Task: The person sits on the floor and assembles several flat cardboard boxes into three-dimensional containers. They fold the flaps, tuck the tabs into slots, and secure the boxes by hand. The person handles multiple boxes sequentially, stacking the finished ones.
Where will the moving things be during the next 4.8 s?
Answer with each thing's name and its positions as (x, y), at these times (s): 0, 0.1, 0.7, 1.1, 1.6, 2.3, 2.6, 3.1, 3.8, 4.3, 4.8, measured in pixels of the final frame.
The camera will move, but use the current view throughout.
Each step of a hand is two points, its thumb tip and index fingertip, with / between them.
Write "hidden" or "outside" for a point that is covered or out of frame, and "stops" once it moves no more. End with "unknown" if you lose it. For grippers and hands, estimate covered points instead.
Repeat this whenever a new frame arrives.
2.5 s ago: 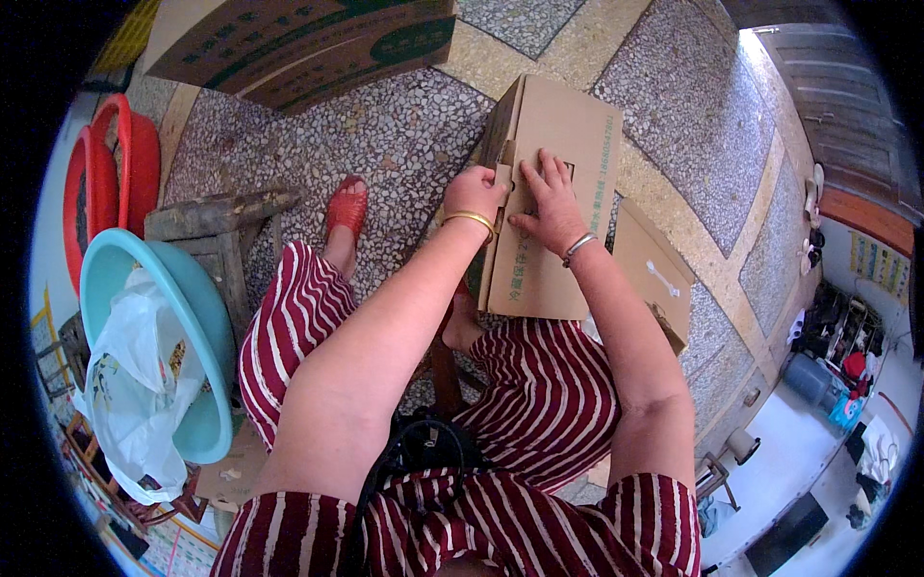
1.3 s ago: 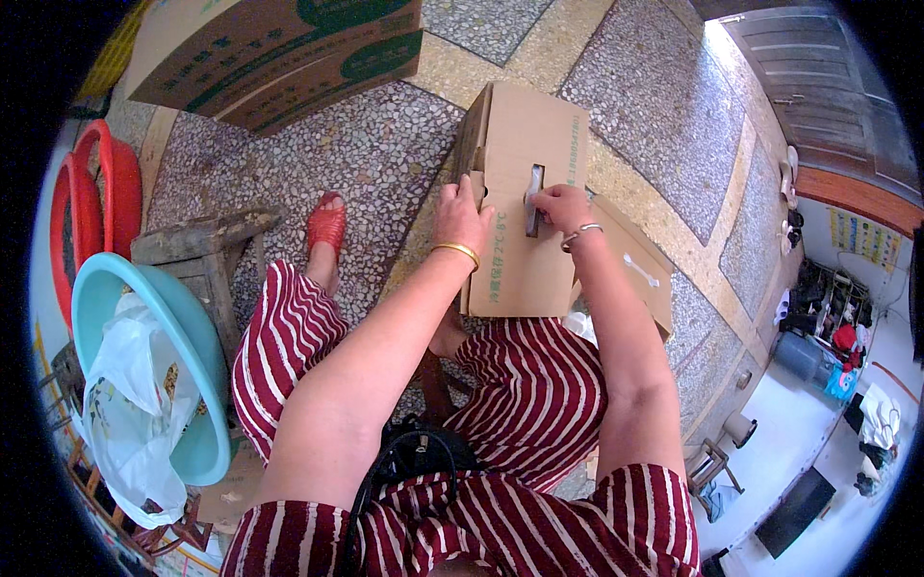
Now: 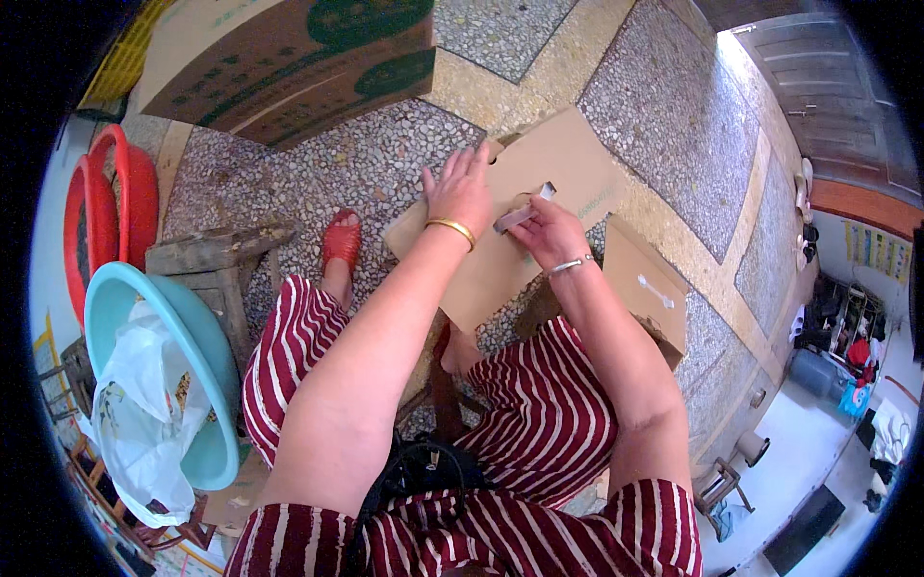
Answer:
brown cardboard box with handle: (502, 219) (501, 217) (377, 151) (355, 143) stops
brown cardboard box with handle: (635, 296) (635, 296) (635, 296) (635, 296) (635, 296) (607, 342) (611, 343) (623, 322) (576, 288) (581, 253) (607, 249)
left hand: (479, 184)/(479, 147) (479, 180)/(478, 141) (458, 146)/(448, 97) (439, 205)/(438, 163) (281, 435)/(303, 387) (331, 371)/(363, 315) (309, 379)/(336, 326) (319, 375)/(347, 321) (379, 337)/(395, 299) (543, 309)/(526, 262) (572, 337)/(557, 291)
right hand: (532, 197)/(524, 199) (535, 193)/(526, 195) (401, 130)/(397, 135) (398, 164)/(400, 157) (642, 361)/(640, 349) (551, 428)/(565, 385) (538, 431)/(548, 397) (610, 380)/(615, 375) (563, 250)/(580, 246) (605, 162)/(608, 166) (539, 218)/(546, 199)

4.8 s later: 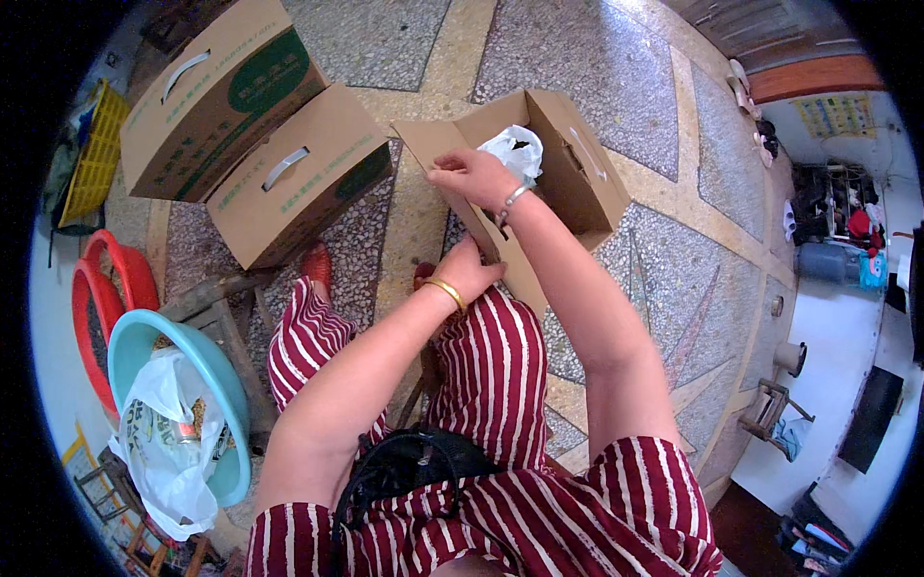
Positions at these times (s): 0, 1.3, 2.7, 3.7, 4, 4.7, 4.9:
brown cardboard box with handle: (523, 188) (471, 181) (441, 179) (445, 171) (472, 172) stops
left hand: (507, 265)/(484, 234) (370, 206)/(364, 186) (380, 219)/(365, 192) (465, 257)/(458, 203) (464, 273)/(466, 229) (446, 272)/(451, 236) (442, 270)/(447, 236)
right hand: (433, 174)/(444, 162) (568, 255)/(569, 247) (446, 245)/(443, 228) (484, 184)/(473, 184) (511, 201)/(520, 190) stops

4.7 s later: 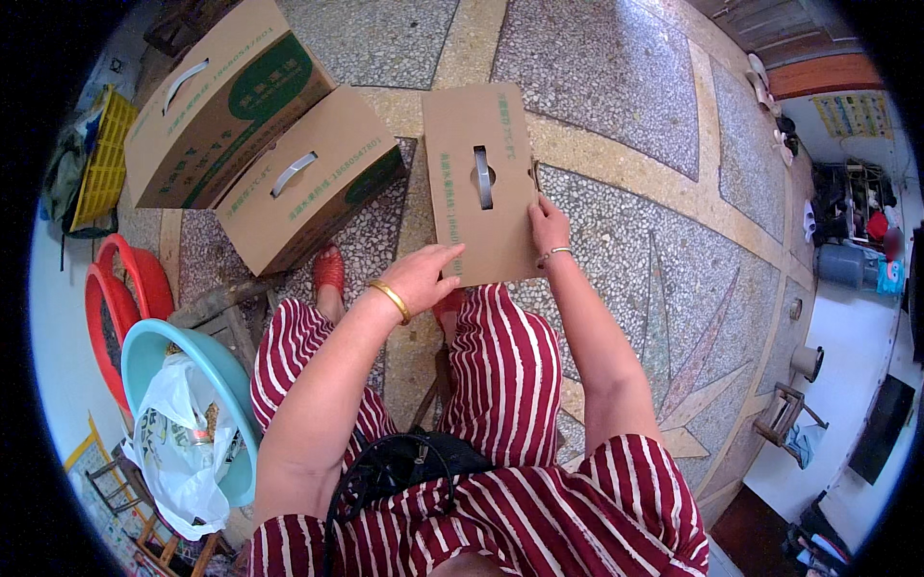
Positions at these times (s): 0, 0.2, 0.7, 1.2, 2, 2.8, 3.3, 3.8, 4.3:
brown cardboard box with handle: (481, 182) (476, 182) (479, 182) (481, 183) (477, 182) (469, 184) (473, 184) (464, 184) (454, 183)
right hand: (529, 203)/(536, 193) (529, 202)/(534, 196) (532, 196)/(536, 195) (537, 196)/(539, 191) (530, 195)/(534, 196) (524, 190)/(524, 189) (528, 189)/(527, 191) (515, 189)/(520, 193) (508, 196)/(506, 186)

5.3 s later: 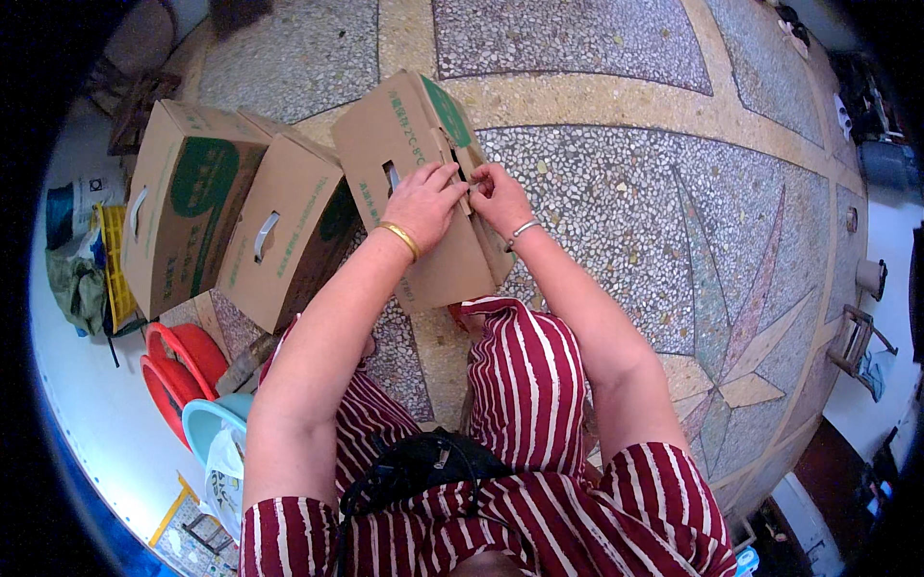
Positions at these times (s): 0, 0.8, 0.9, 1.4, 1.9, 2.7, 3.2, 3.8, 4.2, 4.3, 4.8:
brown cardboard box with handle: (422, 188) (416, 190) (419, 188) (418, 188) (424, 185) (447, 176) (440, 181) (461, 168) (474, 164) (483, 162) (510, 172)
left hand: (446, 206)/(461, 184) (447, 200)/(455, 186) (451, 198)/(459, 182) (450, 196)/(453, 178) (466, 193)/(470, 175) (483, 197)/(497, 172) (441, 236)/(448, 214) (395, 338)/(392, 303) stops
right hand: (469, 194)/(475, 177) (471, 198)/(468, 190) (474, 199)/(471, 190) (470, 199)/(471, 191) (479, 197)/(487, 188) (511, 179)/(515, 160) (493, 186)/(498, 161) (451, 179)/(480, 146) (486, 152)/(498, 145) (491, 149)/(503, 136) (506, 136)/(515, 128)

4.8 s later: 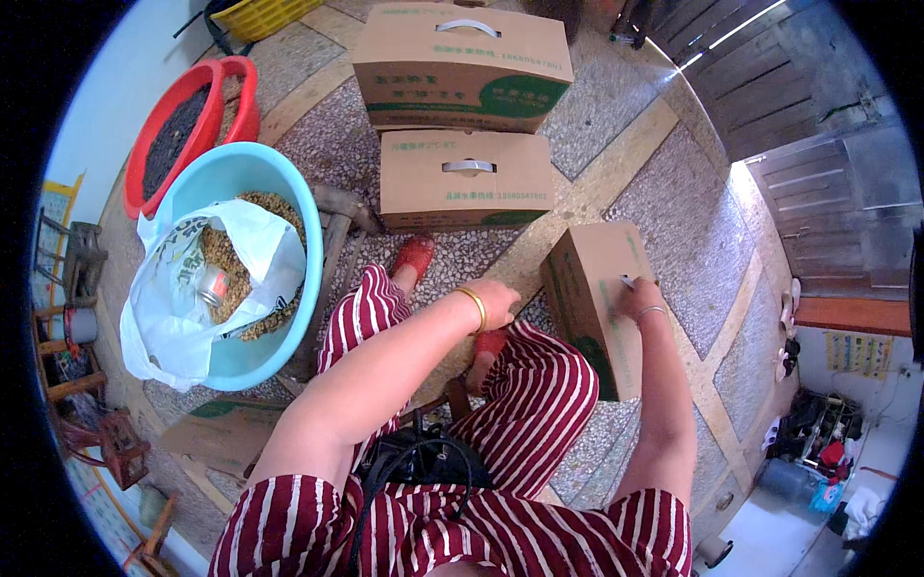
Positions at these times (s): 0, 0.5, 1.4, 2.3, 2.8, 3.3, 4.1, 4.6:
brown cardboard box with handle: (599, 306) (589, 208) (477, 149) stops
brown cardboard box with handle: (224, 440) (224, 440) (224, 440) (224, 440) (224, 440) (224, 440) (258, 427) (238, 438)
left hand: (510, 320)/(515, 300) (515, 287)/(513, 257) (466, 260)/(460, 226) (385, 379)/(383, 344) (354, 384)/(350, 347) (334, 419)/(315, 390) (291, 462)/(306, 450) (265, 483)/(267, 469)
right hand: (631, 291)/(635, 291) (627, 197)/(613, 181) (551, 319)/(555, 294) (557, 349)/(559, 340) (496, 331)/(494, 325) (451, 314)/(453, 307) (498, 284)/(503, 279) (507, 282)/(512, 276)

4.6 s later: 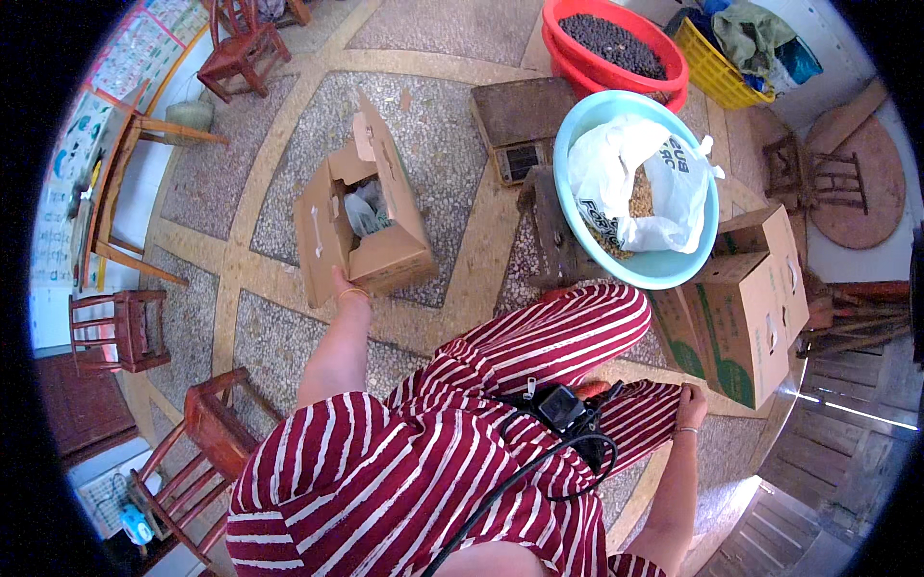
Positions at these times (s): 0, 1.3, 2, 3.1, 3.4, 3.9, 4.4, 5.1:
brown cardboard box with handle: (365, 213) (460, 11) (809, 455) (760, 483) (792, 506) (792, 542) (776, 547) (755, 553)
left hand: (334, 265)/(347, 259) (224, 125)/(244, 77) (790, 405)/(808, 373) (746, 463)/(754, 444) (749, 495)/(766, 472) (696, 553)/(740, 565) (717, 551)/(745, 557) (752, 528)/(772, 515)
right hand: (688, 386)/(686, 385) (685, 383)/(691, 378) (710, 494)/(722, 471) (742, 523)/(747, 517) (739, 533)/(742, 524) (742, 546)/(745, 534) (723, 558)/(733, 548) (719, 573)/(733, 559)

